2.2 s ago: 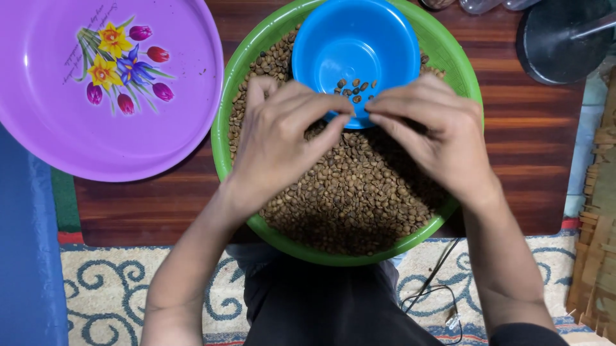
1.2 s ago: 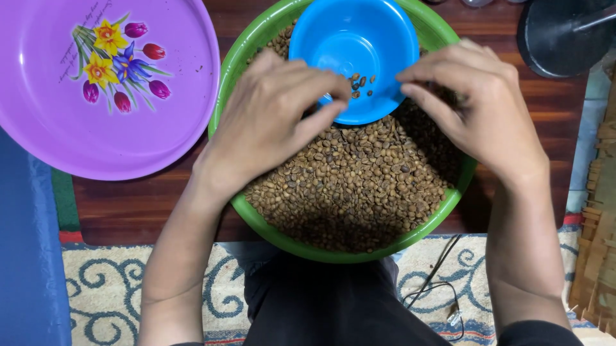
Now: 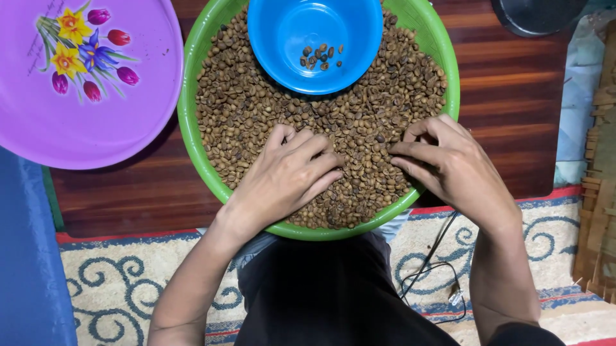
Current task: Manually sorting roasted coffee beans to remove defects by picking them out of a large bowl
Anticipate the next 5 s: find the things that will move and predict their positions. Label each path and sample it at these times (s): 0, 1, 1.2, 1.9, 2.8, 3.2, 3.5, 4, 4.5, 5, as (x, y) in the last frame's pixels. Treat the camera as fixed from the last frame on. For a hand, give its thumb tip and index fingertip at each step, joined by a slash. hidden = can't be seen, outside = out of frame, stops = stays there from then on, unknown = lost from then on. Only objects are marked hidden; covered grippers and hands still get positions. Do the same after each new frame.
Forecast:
dark coffee bean: (390, 157) (386, 149) (370, 136) (313, 50) hidden hidden hidden hidden hidden hidden
small dark coffee bean: hidden (362, 168) (345, 148) hidden hidden (291, 56) stops
left hand: (341, 174)/(338, 160) (357, 171)/(358, 165) (340, 154)/(342, 140) (294, 50)/(283, 47) (305, 40)/(305, 33) (294, 160)/(297, 143) (287, 186)/(292, 159) (264, 175)/(264, 154) (237, 165)/(237, 139) (233, 148)/(233, 127)
right hand: (394, 165)/(390, 151) (386, 154)/(391, 151) (373, 141)/(382, 125) (315, 55)/(318, 46) (336, 81)/(335, 77) (338, 166)/(332, 147) (320, 191)/(319, 168) (304, 179)/(302, 156) (293, 175)/(293, 158) (302, 168)/(297, 153)

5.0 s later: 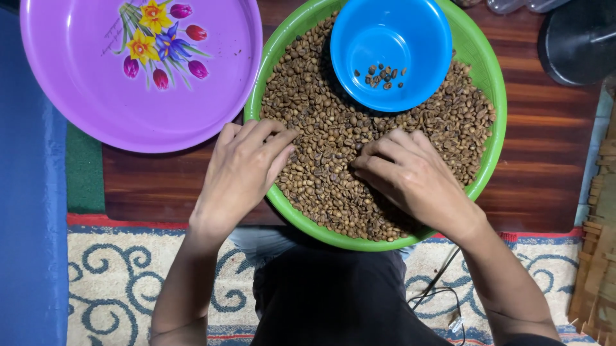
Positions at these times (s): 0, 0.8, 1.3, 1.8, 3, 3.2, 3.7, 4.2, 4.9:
brown coffee bean: hidden hidden hidden hidden hidden hidden (321, 56) (385, 70) (374, 80)
left hand: (292, 150)/(297, 130) (324, 164)/(328, 142) (350, 173)/(353, 153) (338, 159)/(339, 146) (283, 58)/(290, 56) (283, 56)/(288, 56) (315, 61)/(318, 53) (382, 71)/(384, 73) (362, 90)/(358, 94)
right hand: (360, 177)/(355, 162) (382, 184)/(381, 169) (415, 183)/(413, 163) (428, 186)/(425, 169) (425, 118)/(422, 114) (422, 123)/(419, 119) (434, 127)/(432, 121) (460, 122)/(458, 115) (453, 108)/(452, 103)

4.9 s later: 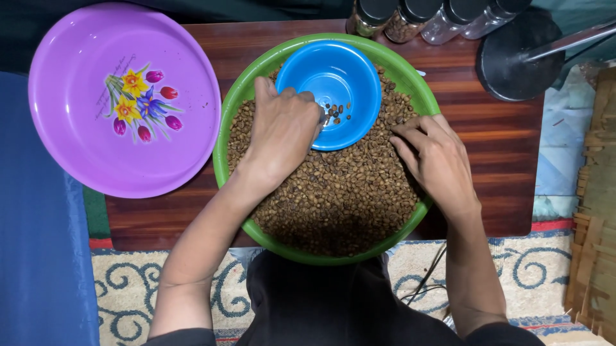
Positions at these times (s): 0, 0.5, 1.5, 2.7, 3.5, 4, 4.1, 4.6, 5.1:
dark coffee bean: (391, 135) (392, 131) (310, 105) hidden hidden hidden hidden hidden hidden
left hand: (314, 124)/(312, 128) (324, 122)/(325, 115) (274, 174)/(274, 168) (309, 211)/(309, 192) (350, 197)/(346, 188) (330, 202)/(332, 190) (329, 210)/(331, 195) (323, 212)/(324, 198) (347, 242)/(344, 231)
right hand: (391, 138)/(391, 132) (395, 133)/(392, 128) (327, 102)/(318, 104) (378, 209)/(377, 199) (397, 195)/(391, 188) (381, 201)/(379, 191) (375, 206)/(373, 195) (382, 197)/(377, 186) (393, 204)/(388, 200)

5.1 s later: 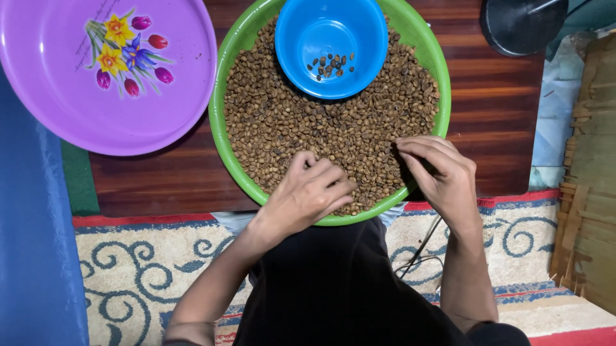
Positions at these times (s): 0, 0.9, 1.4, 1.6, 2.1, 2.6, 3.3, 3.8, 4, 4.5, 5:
brown coffee bean: hidden hidden (383, 171) (386, 166) (362, 114) (324, 56) (324, 61) hidden hidden hidden hidden
left hand: (353, 198)/(349, 188) (345, 198)/(338, 188) (363, 187)/(357, 182) (364, 182)/(362, 181) (332, 171)/(331, 165) (309, 132)/(307, 123) (316, 133)/(314, 117) (317, 131)/(310, 123) (316, 124)/(314, 123) (323, 126)/(317, 123) (332, 129)/(323, 124)
right hand: (401, 154)/(396, 150) (388, 192)/(378, 186) (384, 178)/(381, 171) (384, 170)/(382, 163) (360, 118)/(358, 111) (335, 54)/(328, 54) (338, 61)/(326, 62) (321, 128)/(319, 122) (329, 132)/(328, 131) (344, 139)/(342, 135) (351, 137)/(349, 131)

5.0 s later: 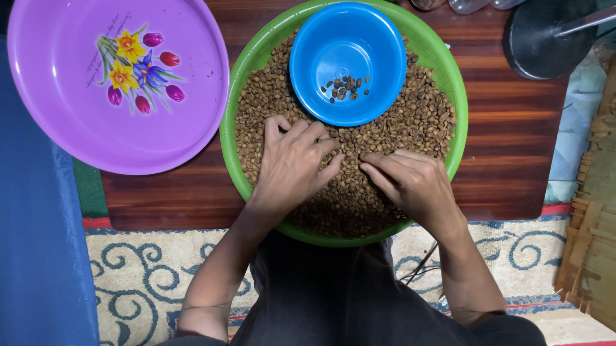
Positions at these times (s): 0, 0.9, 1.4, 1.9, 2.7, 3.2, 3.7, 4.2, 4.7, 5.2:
dark coffee bean: hidden hidden hidden hidden (319, 136) (337, 89) hidden hidden hidden hidden
dark coffee bean: hidden hidden hidden hidden hidden (370, 149) (384, 141) (380, 121) (343, 74) hidden
left hand: (344, 155)/(335, 148) (329, 158)/(331, 148) (326, 155)/(327, 152) (326, 153)/(327, 152) (318, 140)/(321, 133) (337, 93)/(333, 88) (318, 89)/(319, 104) (339, 140)/(334, 133) (317, 159)/(316, 143) (327, 152)/(321, 143)
right hand: (364, 165)/(362, 159) (351, 164)/(349, 155) (345, 165)/(353, 157) (352, 162)/(355, 154) (341, 160)/(349, 156) (372, 153)/(376, 145) (385, 146)/(389, 141) (378, 124)/(387, 119) (355, 75)/(348, 66) (345, 87)/(347, 65)

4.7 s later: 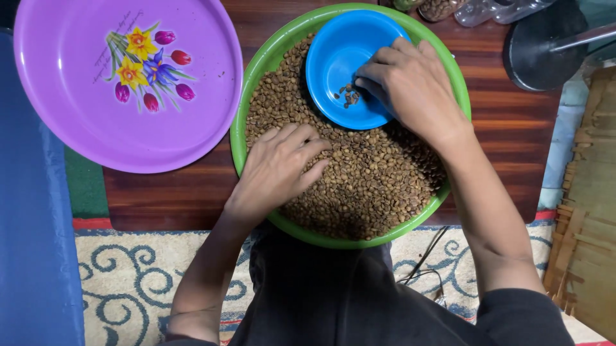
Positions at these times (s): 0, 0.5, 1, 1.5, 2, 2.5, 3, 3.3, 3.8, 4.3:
dark coffee bean: hidden hidden hidden hidden (380, 149) (380, 145) (386, 108) (360, 85) hidden hidden
left hand: (328, 161)/(327, 146) (338, 154)/(332, 145) (336, 152)/(332, 149) (354, 152)/(347, 147) (356, 151)/(353, 148) (352, 153)/(352, 147) (333, 154)/(331, 148) (319, 156)/(321, 147) (301, 198)/(303, 189) (302, 201)/(310, 185)
right hand: (367, 81)/(359, 72) (359, 92)/(362, 71) (366, 156)/(370, 144) (362, 155)/(365, 148) (377, 156)/(386, 140) (381, 148)/(380, 140) (387, 109)/(388, 103) (356, 92)/(366, 79) (352, 83)/(356, 70) (344, 196)/(343, 184)

